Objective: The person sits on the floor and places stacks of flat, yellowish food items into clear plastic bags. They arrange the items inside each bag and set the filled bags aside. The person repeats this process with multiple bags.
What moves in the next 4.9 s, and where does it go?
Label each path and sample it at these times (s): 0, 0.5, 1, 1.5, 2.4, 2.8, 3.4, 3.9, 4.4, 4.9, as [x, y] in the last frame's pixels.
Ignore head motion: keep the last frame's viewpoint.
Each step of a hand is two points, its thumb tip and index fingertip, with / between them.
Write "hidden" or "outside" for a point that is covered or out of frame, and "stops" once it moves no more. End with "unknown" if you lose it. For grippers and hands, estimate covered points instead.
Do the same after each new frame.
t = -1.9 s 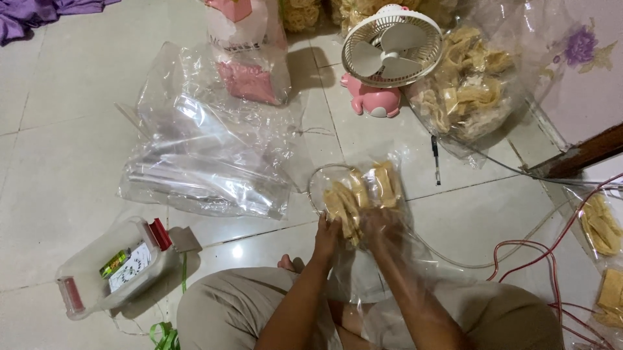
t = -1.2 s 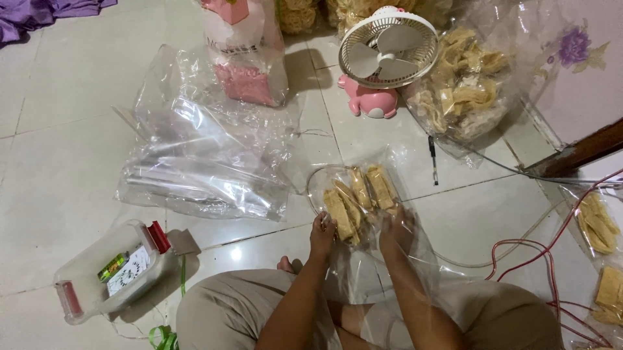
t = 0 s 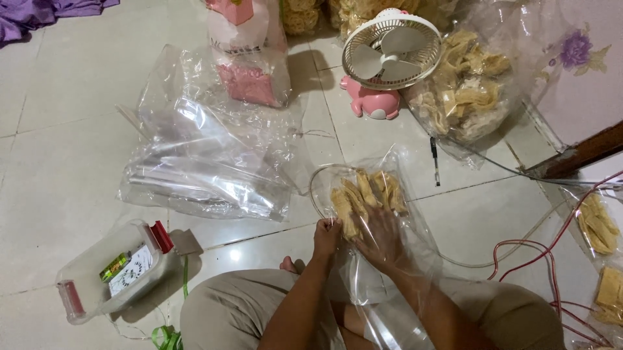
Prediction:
clear plastic packing bag: [380, 228] [383, 223] [385, 223] [388, 225] [393, 223] [391, 221] [395, 225] stops
left hand: [341, 220]/[336, 222] [343, 224]/[340, 228] [343, 219]/[346, 230] [340, 217]/[341, 229] [354, 218]/[347, 221] [362, 215]/[347, 210] [356, 221]/[344, 208] stops
right hand: [352, 241]/[352, 216] [356, 219]/[350, 212] [360, 225]/[351, 213] [366, 239]/[372, 209] [424, 198]/[419, 190] [410, 209]/[405, 195] [432, 210]/[416, 180] [415, 206]/[425, 201] [408, 216]/[407, 220] [382, 228]/[392, 217]

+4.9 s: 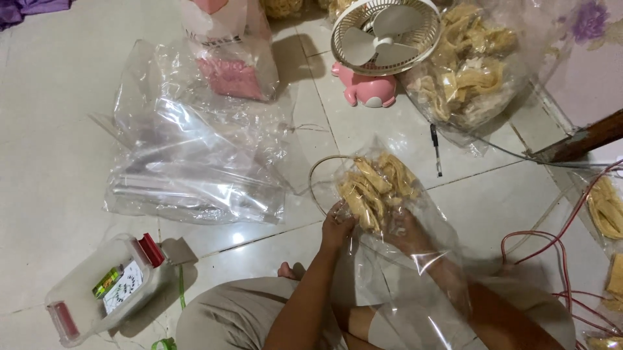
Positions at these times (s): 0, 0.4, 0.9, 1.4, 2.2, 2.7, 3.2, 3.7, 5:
clear plastic packing bag: [394, 224] [399, 224] [405, 210] [411, 204] [414, 205] [415, 205] [417, 206] [414, 209] [412, 210]
left hand: [359, 218]/[343, 202] [368, 226]/[352, 212] [331, 224]/[313, 222] [354, 167]/[337, 171] [356, 164]/[341, 163] [356, 169]/[345, 166] [355, 166]/[346, 165] [350, 166]/[345, 171] [352, 167]/[341, 166]
right hand: [382, 226]/[392, 213] [384, 221]/[403, 204] [393, 216]/[402, 194] [415, 197]/[405, 200] [417, 190]/[416, 179] [404, 202]/[409, 183] [419, 193]/[410, 178] [412, 215]/[415, 189] [400, 240]/[400, 224]

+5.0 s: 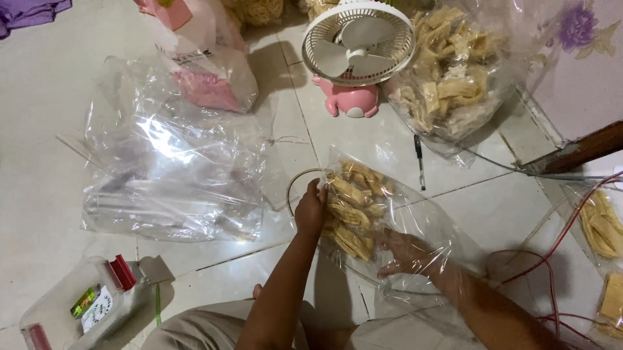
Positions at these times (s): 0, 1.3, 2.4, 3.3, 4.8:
clear plastic packing bag: [389, 228] [386, 223] [380, 216] [385, 217] [389, 221]
row of wrapped yellow cracker packs: [356, 206] [362, 191] [357, 183] [357, 179] [352, 197]
left hand: [327, 184]/[318, 181] [369, 209]/[366, 184] [370, 213]/[369, 187] [372, 209]/[369, 183] outside/[459, 310]
right hand: [376, 261]/[377, 243] [401, 204]/[406, 194] [394, 182]/[390, 170] [379, 217]/[380, 210] [593, 332]/[607, 311]

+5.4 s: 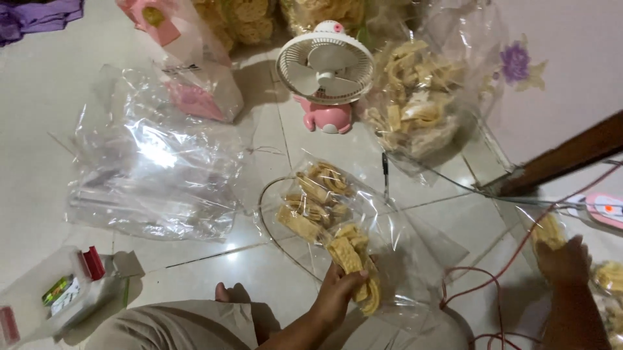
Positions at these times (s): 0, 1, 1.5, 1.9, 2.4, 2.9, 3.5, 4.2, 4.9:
clear plastic packing bag: [355, 228] [355, 228] [355, 228] [355, 228] [340, 216] [321, 221] [324, 229] [327, 221] [318, 224]
row of wrapped yellow cracker packs: [313, 200] [313, 200] [313, 200] [313, 200] [319, 185] [309, 181] stops
small packet of yellow crackers: [354, 266] [293, 344] outside outside hidden hidden [448, 346] [444, 345] [346, 317]
small packet of yellow crackers: [548, 231] [320, 349] outside [425, 342] hidden hidden [473, 343] [464, 335] [362, 314]
left hand: [365, 272]/[364, 256] outside/[316, 321] outside/[320, 348] [285, 291]/[284, 274] [291, 205]/[284, 199] [313, 275]/[322, 254] [356, 320]/[349, 288] [359, 288]/[378, 273] [304, 265]/[314, 249]
right hand: [541, 242]/[579, 239] outside/[343, 314] outside outside/[426, 332] unknown

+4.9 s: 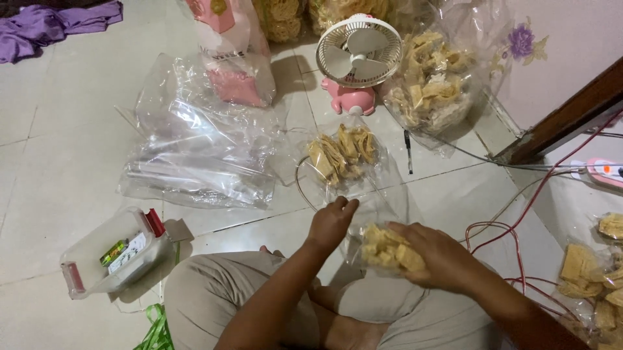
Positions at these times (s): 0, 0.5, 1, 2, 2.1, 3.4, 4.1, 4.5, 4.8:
small packet of yellow crackers: [389, 251] [380, 228] [377, 223] [361, 205] [360, 204] [340, 202] [348, 213] [338, 222] [336, 224]
small packet of yellow crackers: [401, 253] [387, 227] [383, 221] [370, 200] [369, 198] [349, 200] [354, 211] [344, 220] [343, 223]
left hand: [343, 219]/[353, 203] [361, 204]/[364, 193] [365, 206]/[361, 201] [318, 179]/[305, 180] [308, 170]/[297, 180] [344, 201]/[319, 205] [330, 216]/[333, 214] [318, 203]/[305, 207] [325, 206]/[305, 211]
right hand: [405, 280]/[387, 224] [396, 246]/[386, 208] [369, 245]/[389, 214] [352, 213]/[372, 185] [357, 219]/[377, 184] [347, 225]/[348, 188] [342, 217]/[349, 185] [341, 226]/[339, 194] [337, 219]/[336, 198]

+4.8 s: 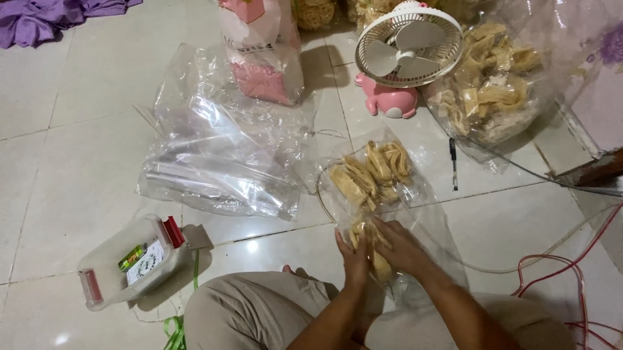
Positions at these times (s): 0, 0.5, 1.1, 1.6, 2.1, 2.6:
small packet of yellow crackers: [370, 248] [363, 240] [354, 227] [351, 223] [348, 216] [352, 216]
small packet of yellow crackers: [378, 247] [373, 239] [364, 227] [361, 222] [358, 216] [361, 215]
left hand: [359, 228]/[334, 228] [357, 235]/[333, 234] [351, 226]/[326, 226] [346, 222]/[326, 223] [345, 227]/[330, 225] [351, 227]/[328, 227]
right hand: [372, 242]/[370, 216] [381, 226]/[374, 218] [370, 259]/[371, 215] [374, 265]/[371, 222] [370, 259]/[376, 228] [374, 233]/[370, 218]

